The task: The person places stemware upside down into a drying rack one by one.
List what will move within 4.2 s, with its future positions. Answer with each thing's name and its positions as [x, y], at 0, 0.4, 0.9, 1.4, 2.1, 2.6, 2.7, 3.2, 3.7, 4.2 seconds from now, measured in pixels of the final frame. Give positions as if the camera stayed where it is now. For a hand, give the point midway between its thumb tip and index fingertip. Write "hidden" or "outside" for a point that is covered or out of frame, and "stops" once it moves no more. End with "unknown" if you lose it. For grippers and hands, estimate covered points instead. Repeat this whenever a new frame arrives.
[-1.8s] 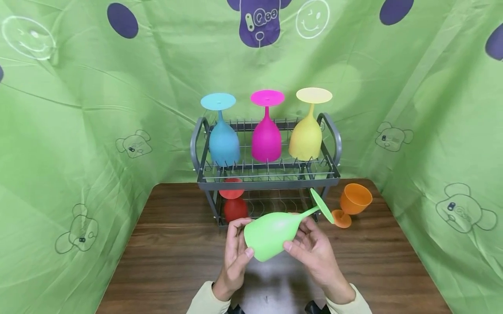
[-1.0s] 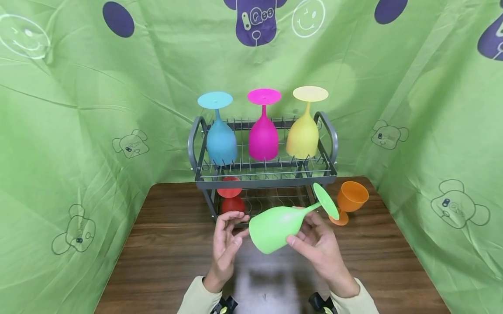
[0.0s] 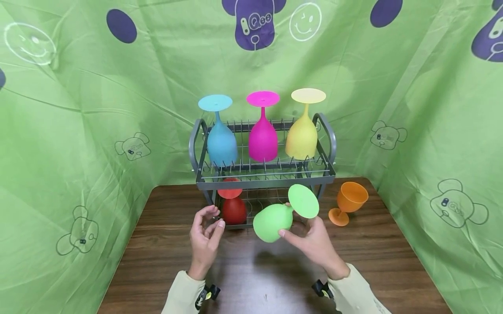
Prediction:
green plastic goblet: [280, 217] [275, 217] [273, 214] [266, 205] [262, 203] stops
left hand: [216, 216] [209, 212] stops
right hand: [283, 219] [278, 218] [274, 214] [267, 207] [262, 204] [262, 205] [263, 205] [272, 204] [301, 207] [341, 208]

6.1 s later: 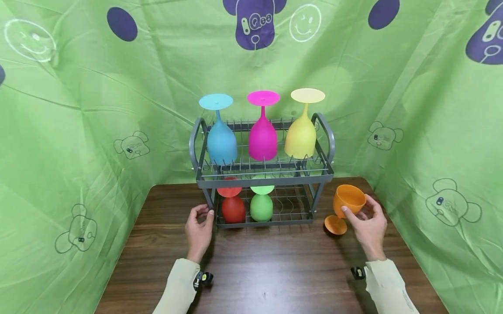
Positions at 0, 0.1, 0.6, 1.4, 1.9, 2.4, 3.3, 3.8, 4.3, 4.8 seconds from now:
orange plastic goblet: [346, 207] [343, 209] [318, 224] [284, 246] [285, 253] [284, 244] [290, 233] [295, 236] [292, 233] [294, 223]
left hand: [207, 210] [208, 212] [238, 228] [268, 244] [272, 248] [266, 242] [261, 237] [264, 239] [261, 236] [244, 228]
right hand: [355, 202] [352, 205] [322, 216] [278, 248] [272, 256] [274, 250] [303, 241] [300, 238] [297, 237] [297, 228]

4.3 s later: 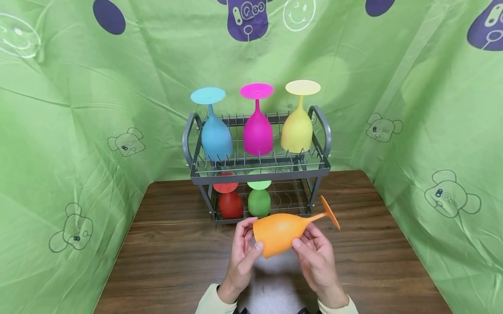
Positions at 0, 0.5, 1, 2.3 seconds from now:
orange plastic goblet: [288, 229] [290, 219] [288, 211] hidden
left hand: [257, 232] [240, 224] [215, 213] unknown
right hand: [294, 233] [294, 224] [292, 214] unknown

